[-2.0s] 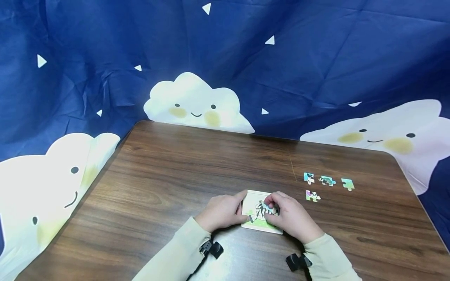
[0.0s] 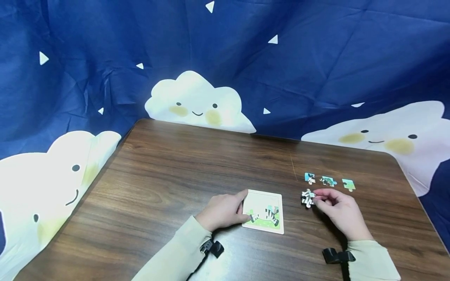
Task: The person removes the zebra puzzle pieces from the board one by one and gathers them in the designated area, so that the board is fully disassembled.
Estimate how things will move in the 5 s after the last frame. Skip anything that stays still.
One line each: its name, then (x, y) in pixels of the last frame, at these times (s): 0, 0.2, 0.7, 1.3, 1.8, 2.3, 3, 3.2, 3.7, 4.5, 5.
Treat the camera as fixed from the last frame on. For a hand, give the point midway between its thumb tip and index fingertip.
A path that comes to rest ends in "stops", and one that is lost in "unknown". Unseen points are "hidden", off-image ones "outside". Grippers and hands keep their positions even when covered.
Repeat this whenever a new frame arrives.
black-and-white striped puzzle piece: (308, 198) (318, 198) (331, 198) stops
blue-green zebra tail puzzle piece: (272, 211) (272, 211) (272, 211) (272, 211) (272, 211) (272, 211) (272, 210) (272, 211) (272, 210) (298, 198) (329, 197)
right hand: (319, 196) (328, 195) (342, 196) (343, 195) (337, 198) (328, 193) (279, 212) (280, 213) (278, 212) (303, 197) (336, 195)

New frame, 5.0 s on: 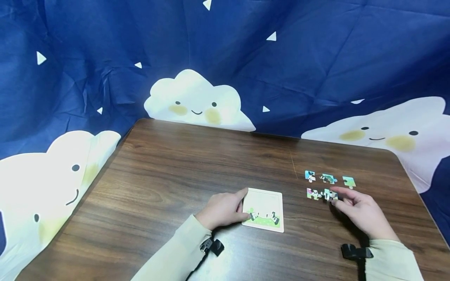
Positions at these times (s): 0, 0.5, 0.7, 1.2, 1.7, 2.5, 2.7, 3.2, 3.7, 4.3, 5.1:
blue-green zebra tail puzzle piece: (329, 195) (352, 198) stops
right hand: (337, 192) (359, 195) (360, 196) (362, 197) (370, 187) (308, 190) (292, 195) (263, 212) stops

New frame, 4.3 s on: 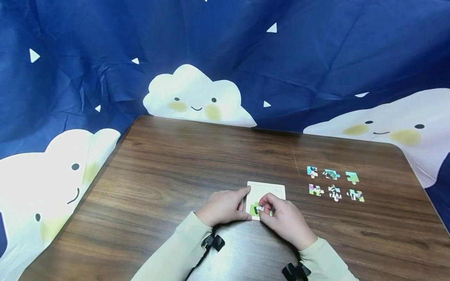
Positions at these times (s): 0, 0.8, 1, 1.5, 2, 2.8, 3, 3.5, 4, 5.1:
green corner puzzle piece with front hoof: (256, 210) (256, 209) (259, 206) (269, 204) (292, 206) (317, 210) stops
right hand: (266, 210) (266, 208) (268, 206) (280, 203) (302, 205) (324, 209) (325, 209) (326, 209) (326, 207) (274, 209)

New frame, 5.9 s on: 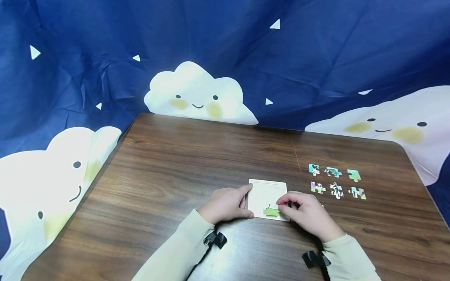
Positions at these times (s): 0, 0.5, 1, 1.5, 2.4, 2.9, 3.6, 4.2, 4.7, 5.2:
green grass edge puzzle piece: (272, 211) (306, 205) (334, 207) (340, 210) stops
right hand: (283, 206) (317, 199) (344, 202) (348, 205) (349, 205) (347, 205) (344, 202) (301, 202) (286, 211) (285, 207)

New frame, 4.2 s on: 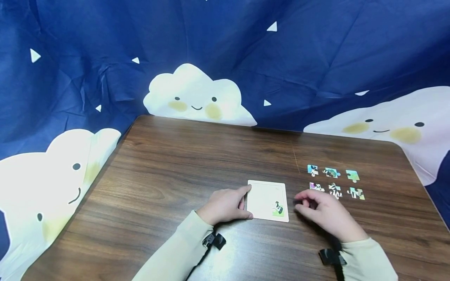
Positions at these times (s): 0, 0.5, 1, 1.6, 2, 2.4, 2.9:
green corner puzzle piece with hind leg: (278, 209) (278, 209) (276, 206) (282, 205) (301, 206) (325, 209) (355, 211)
right hand: (300, 203) (284, 211) (284, 207) (290, 206) (308, 207) (334, 209) (363, 211)

